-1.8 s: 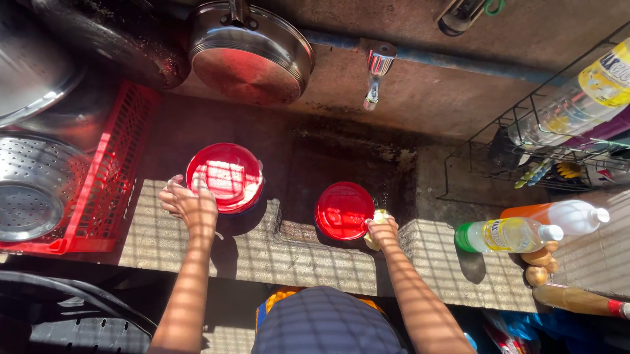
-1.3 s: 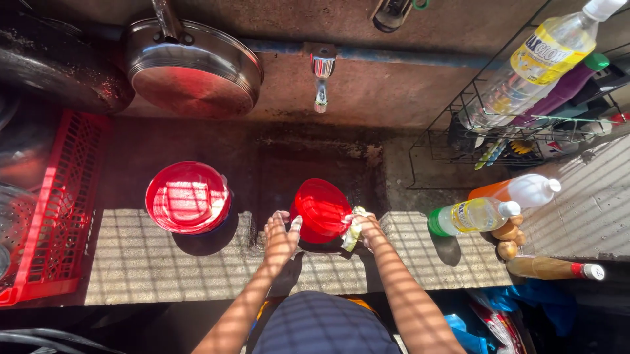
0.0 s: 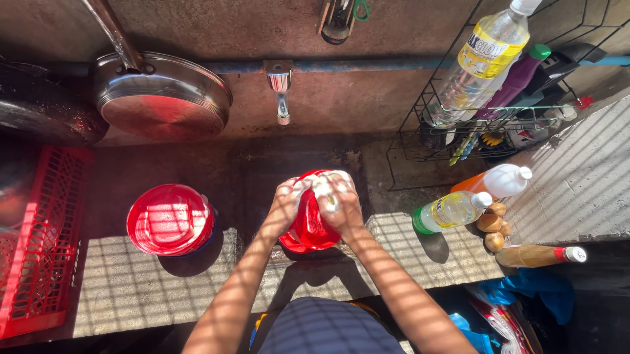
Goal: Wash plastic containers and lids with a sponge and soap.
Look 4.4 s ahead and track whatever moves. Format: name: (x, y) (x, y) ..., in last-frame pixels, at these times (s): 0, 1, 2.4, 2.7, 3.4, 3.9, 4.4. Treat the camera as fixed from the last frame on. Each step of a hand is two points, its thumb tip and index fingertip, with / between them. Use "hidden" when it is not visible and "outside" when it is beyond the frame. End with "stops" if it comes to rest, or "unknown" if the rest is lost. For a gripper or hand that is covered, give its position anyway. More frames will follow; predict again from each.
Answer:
soapy yellow-green sponge: (325, 189) (314, 203) (328, 209) (330, 193) (312, 176) (308, 188) (311, 195)
round red plastic lid: (310, 211) (300, 176) (301, 191) (298, 197) (306, 219) (298, 202) (302, 191)
left hand: (305, 189)/(312, 187) (300, 184)/(297, 183) (257, 193)/(274, 188) (254, 176)/(274, 179) (274, 193)/(279, 206) (267, 178)/(276, 192) (263, 178)/(277, 183)
right hand: (322, 196)/(320, 185) (317, 195)/(315, 193) (349, 191)/(336, 197) (340, 176)/(331, 193) (312, 180)/(320, 171) (303, 207)/(306, 192) (306, 207)/(312, 195)

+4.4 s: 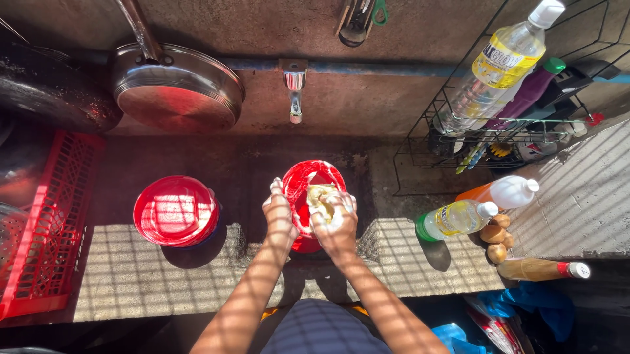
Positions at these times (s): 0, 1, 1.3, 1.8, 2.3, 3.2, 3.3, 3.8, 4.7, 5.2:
soapy yellow-green sponge: (322, 200) (359, 203) (329, 182) (317, 173) (314, 185) (308, 206) (290, 226) (301, 216) (326, 208) (362, 227)
round red plastic lid: (312, 195) (315, 193) (313, 185) (309, 205) (321, 213) (305, 202) (306, 207) (287, 188) (175, 216) (162, 216)
left hand: (274, 179)/(288, 185) (273, 183)/(272, 177) (320, 199)/(315, 177) (294, 215)/(308, 192) (305, 252)/(327, 220) (278, 215)/(269, 214) (281, 209)/(278, 212) (290, 223)/(288, 189) (136, 232)/(127, 225) (267, 227)/(257, 223)
right hand: (317, 211)/(323, 199) (372, 196)/(356, 187) (334, 196)/(333, 184) (319, 197)/(319, 174) (308, 234)/(302, 225) (309, 248)/(297, 242) (308, 234)/(295, 226) (296, 204)/(291, 204) (336, 196)/(317, 200) (369, 216)/(361, 216)

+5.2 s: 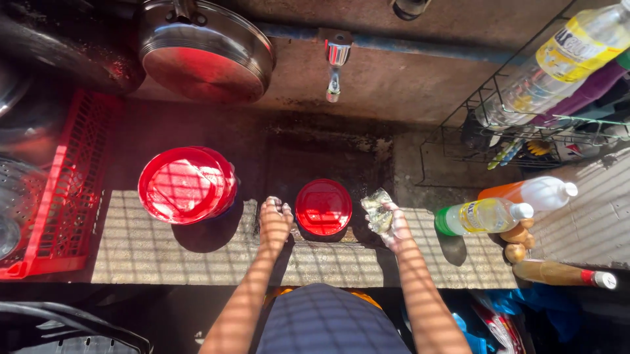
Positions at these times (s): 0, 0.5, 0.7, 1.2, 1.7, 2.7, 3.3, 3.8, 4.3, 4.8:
soapy yellow-green sponge: (378, 211) (391, 233) (375, 214) (330, 185) (340, 186) (344, 185) (363, 200) (348, 196) (349, 153) (334, 180)
round red plastic lid: (323, 206) (317, 204) (320, 173) (344, 200) (339, 163) (343, 204) (352, 164) (334, 166) (338, 195) (346, 173)
left hand: (282, 202)/(273, 198) (303, 194)/(292, 191) (318, 182)/(303, 167) (313, 186)/(326, 165) (306, 177)/(300, 141) (330, 155)/(322, 174) (285, 146)/(308, 144) (291, 160)/(301, 166) (313, 155)/(312, 171) (302, 144)/(314, 156)
right hand: (387, 201)/(378, 200) (403, 228)/(394, 226) (388, 212)/(377, 206) (330, 202)/(328, 183) (332, 189)/(336, 184) (347, 165)/(342, 180) (381, 174)/(370, 171) (367, 182)/(355, 187) (348, 164)/(356, 153) (326, 192)/(331, 175)

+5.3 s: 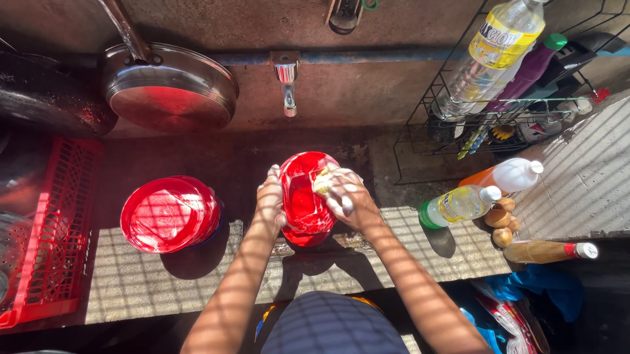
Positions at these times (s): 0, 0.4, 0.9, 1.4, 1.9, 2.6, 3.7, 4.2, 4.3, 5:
soapy yellow-green sponge: (324, 183) (314, 207) (309, 191) (341, 194) (362, 202) (308, 209) (310, 202) (317, 192) (309, 196) (278, 202)
round red plastic lid: (307, 192) (302, 188) (311, 181) (304, 172) (313, 197) (306, 180) (293, 184) (302, 192) (295, 190) (275, 225)
left hand: (264, 162)/(279, 165) (261, 165)/(277, 175) (276, 169)/(288, 189) (262, 174)/(278, 169) (269, 170)/(274, 181) (282, 180)/(299, 174) (298, 217)/(296, 184) (309, 221)/(297, 185) (302, 215)/(286, 185) (267, 193)/(272, 195)
right hand: (328, 201)/(325, 187) (311, 213)/(315, 198) (305, 213)/(305, 198) (338, 209)/(341, 197) (345, 199)/(342, 183) (318, 227)/(307, 203) (312, 188)/(308, 192) (316, 181)/(308, 175) (312, 184)/(306, 175) (278, 213)/(270, 201)

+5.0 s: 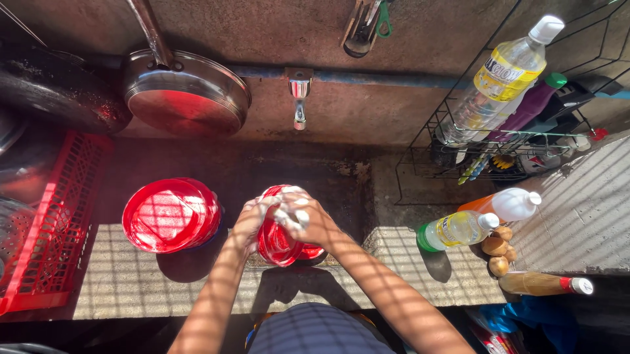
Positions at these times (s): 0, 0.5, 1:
soapy yellow-green sponge: (283, 209) (278, 229) (237, 220)
round red plastic lid: (279, 231) (248, 200) (157, 219)
left hand: (274, 199)/(279, 202) (250, 223)/(241, 196) (117, 243)/(102, 221)
right hand: (283, 220)/(276, 207) (279, 218)/(273, 215) (225, 202)/(224, 198)

